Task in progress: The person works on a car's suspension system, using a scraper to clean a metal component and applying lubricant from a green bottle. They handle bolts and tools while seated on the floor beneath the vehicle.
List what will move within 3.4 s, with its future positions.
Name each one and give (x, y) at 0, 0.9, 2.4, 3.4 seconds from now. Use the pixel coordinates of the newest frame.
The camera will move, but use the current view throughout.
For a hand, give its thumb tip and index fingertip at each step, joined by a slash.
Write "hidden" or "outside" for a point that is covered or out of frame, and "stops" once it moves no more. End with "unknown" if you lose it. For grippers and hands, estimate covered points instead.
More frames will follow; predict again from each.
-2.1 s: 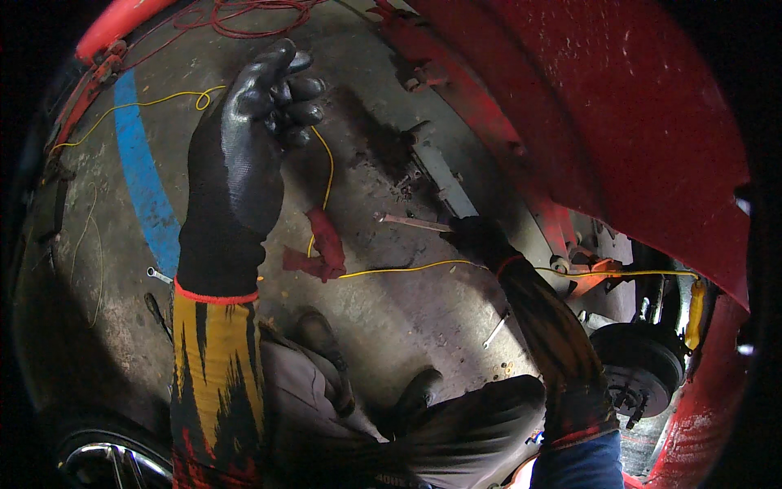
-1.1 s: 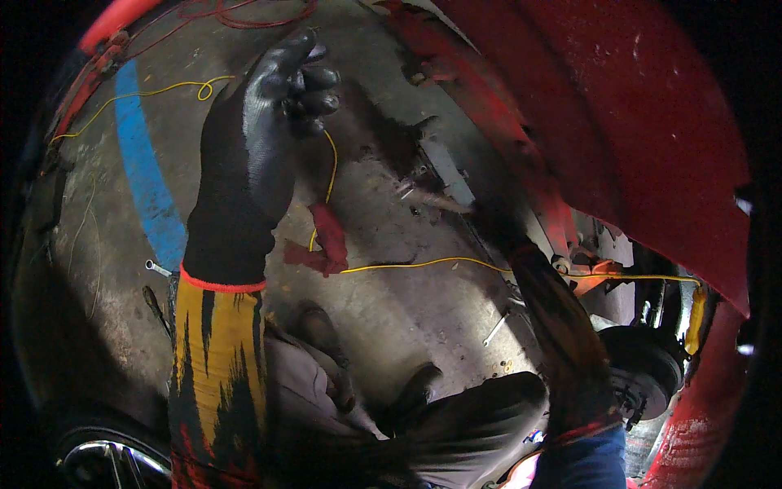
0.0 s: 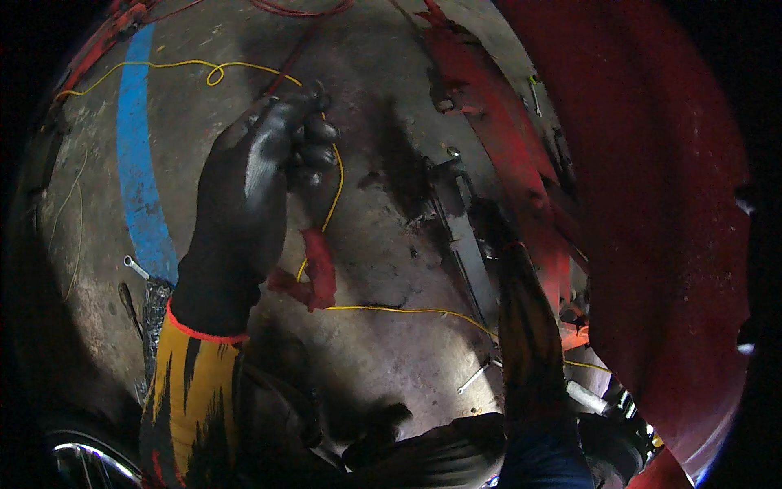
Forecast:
large silver combination wrench: (466, 196) (492, 211) (313, 293) hidden
left hand: (288, 104)/(322, 101) (296, 105)/(326, 97) (312, 319)/(303, 318) (421, 215)/(445, 200)
right hand: (477, 210)/(475, 214) (495, 232)/(496, 232) (440, 408)/(438, 400) (470, 394)/(476, 390)

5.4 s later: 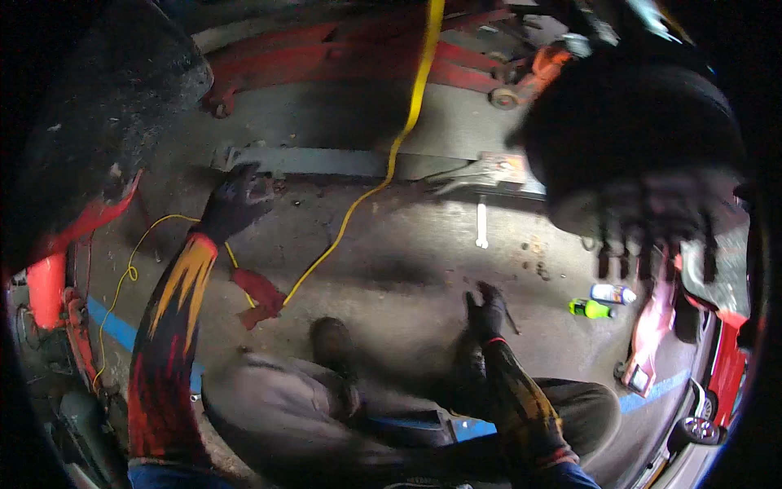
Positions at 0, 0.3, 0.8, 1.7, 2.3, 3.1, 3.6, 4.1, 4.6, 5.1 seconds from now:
red shop rag: (259, 297) (259, 297) (259, 297) (259, 297) (259, 297) (259, 297) (259, 297) (259, 297) (262, 284) (248, 259)
left hand: (264, 204)/(257, 163) (240, 403)/(223, 380) (205, 408)/(178, 389) (386, 253)/(389, 232) (403, 273)/(402, 238) (380, 275)/(369, 251) (226, 386)/(207, 370) (270, 429)/(252, 423) (279, 284)/(271, 276) (229, 271)/(234, 244)
right hand: (460, 297)/(470, 287) (499, 316)/(509, 312) (507, 302)/(514, 300) (560, 307)/(564, 302) (483, 341)/(490, 324) (490, 334)/(493, 335) (535, 306)/(527, 312) (534, 289)/(536, 291) (480, 335)/(470, 325) (439, 322)/(426, 310)

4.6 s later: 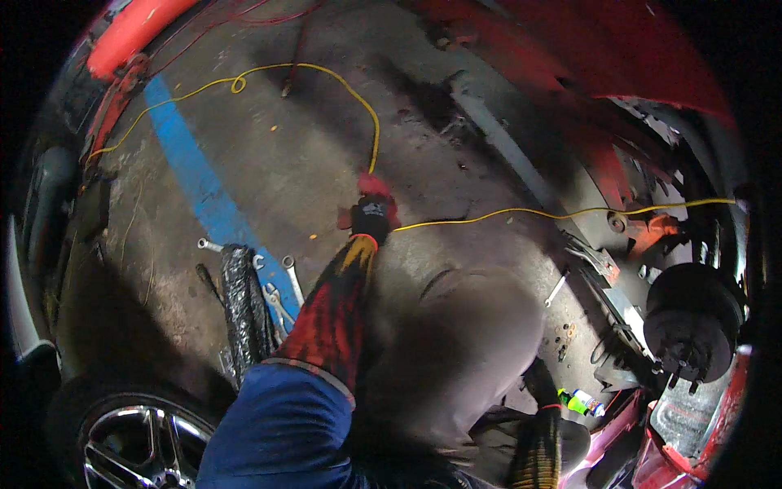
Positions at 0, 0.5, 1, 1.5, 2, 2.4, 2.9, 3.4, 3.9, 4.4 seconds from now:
red shop rag: (373, 199) (480, 184) (561, 349) (551, 302) (533, 319) (553, 287) (533, 335) (527, 287) hidden hidden
neon green bottle: (572, 402) (572, 402) (572, 402) (572, 402) (572, 402) (572, 402) (572, 402) (572, 402) (572, 402) (589, 402)
left hand: (389, 212)/(386, 200) (467, 178)/(481, 165) (577, 367)/(593, 345) (561, 262)/(555, 279) (555, 335)/(555, 329) (577, 294)/(580, 296) (557, 310)/(559, 305) (578, 299)/(569, 303) (400, 109)/(388, 77) (568, 301)/(580, 241)
right hand: (518, 367)/(517, 355) (556, 335)/(539, 322) (583, 342)/(574, 322) (580, 370)/(583, 340) (542, 335)/(578, 324) (531, 348)/(575, 324) (535, 343)/(567, 323) (556, 362)/(601, 343) (585, 404)/(585, 408) (596, 402)/(596, 406)

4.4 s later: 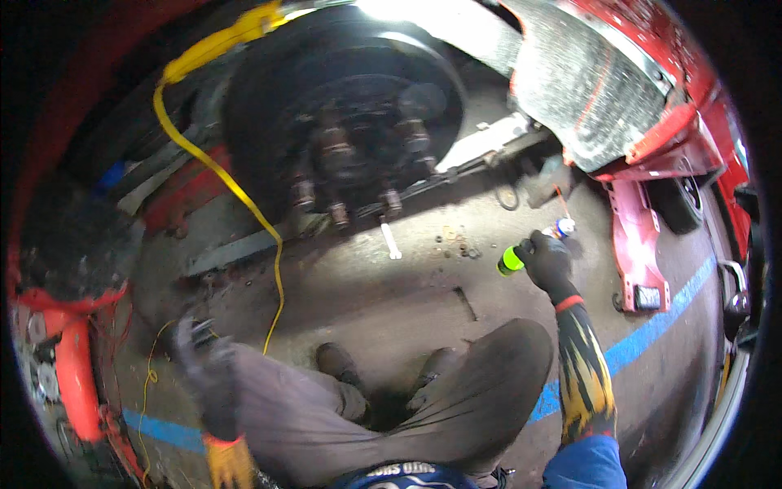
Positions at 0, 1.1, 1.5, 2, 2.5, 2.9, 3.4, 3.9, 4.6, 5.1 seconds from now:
neon green bottle: (513, 259) (342, 340) (355, 370) (357, 358) (358, 358) (356, 364) (315, 351) outside hidden hidden
black bottle cap: hidden (341, 340) (355, 379) (355, 364) (352, 363) (331, 369) (444, 279) hidden hidden hidden
left hand: (223, 345)/(192, 319) (360, 346)/(337, 318) (370, 384)/(365, 351) (379, 370)/(366, 339) (379, 373)/(366, 336) (382, 384)/(378, 346) (349, 367)/(315, 327) unknown
right hand: (518, 249)/(530, 247) (373, 327)/(346, 312) (367, 376)/(390, 365) (383, 375)/(381, 345) (379, 367)/(384, 349) (381, 368)/(360, 362) (443, 282)/(447, 257) (443, 281)/(448, 258) (452, 276)/(453, 256) (454, 279)/(456, 256)

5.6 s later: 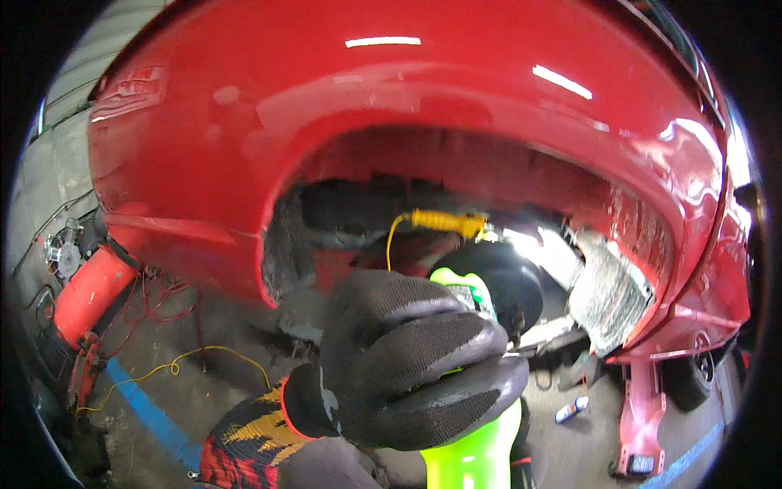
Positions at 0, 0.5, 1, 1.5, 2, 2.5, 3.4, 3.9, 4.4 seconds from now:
neon green bottle: (469, 391) (427, 433) (421, 433) (422, 423) (415, 432) (401, 425) (549, 459) (555, 454) (557, 453)
black bottle cap: hidden hidden (462, 414) (464, 419) (453, 431) (438, 429) hidden hidden (572, 446)
left hand: (491, 374)/(504, 383) (430, 452)/(437, 407) (421, 449)/(430, 420) (420, 440)/(426, 406) (406, 447)/(416, 420) (393, 436)/(400, 412) (259, 377)/(244, 354) (308, 366)/(291, 342) (366, 407)/(366, 380)
right hand: (502, 407)/(510, 395) (489, 448)/(494, 421) (473, 429)/(468, 416) (474, 415)/(479, 411) (449, 433)/(457, 432) (429, 433)/(441, 426) (558, 452)/(562, 451) (562, 451)/(573, 444) (572, 401)/(582, 398)

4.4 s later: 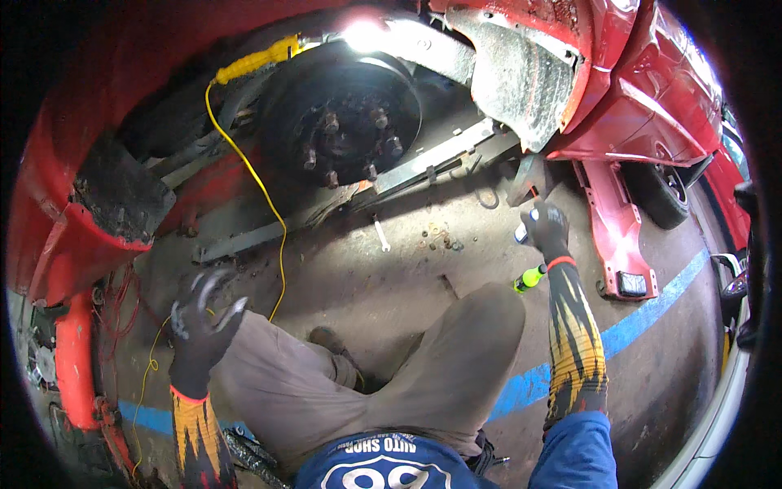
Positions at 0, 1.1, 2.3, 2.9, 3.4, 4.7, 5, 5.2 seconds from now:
small silver wrench: (381, 233) (374, 238) (330, 238) (363, 223) stops
left hand: (243, 303)/(227, 272) (307, 242)/(308, 216) (325, 218)/(320, 197) stops
right hand: (523, 214)/(535, 209) (372, 253)/(374, 256) (332, 234)/(326, 233) (361, 224)/(360, 238) (355, 232)/(354, 235) (365, 226)/(363, 242) (356, 230)/(357, 238) (359, 235)/(359, 239)

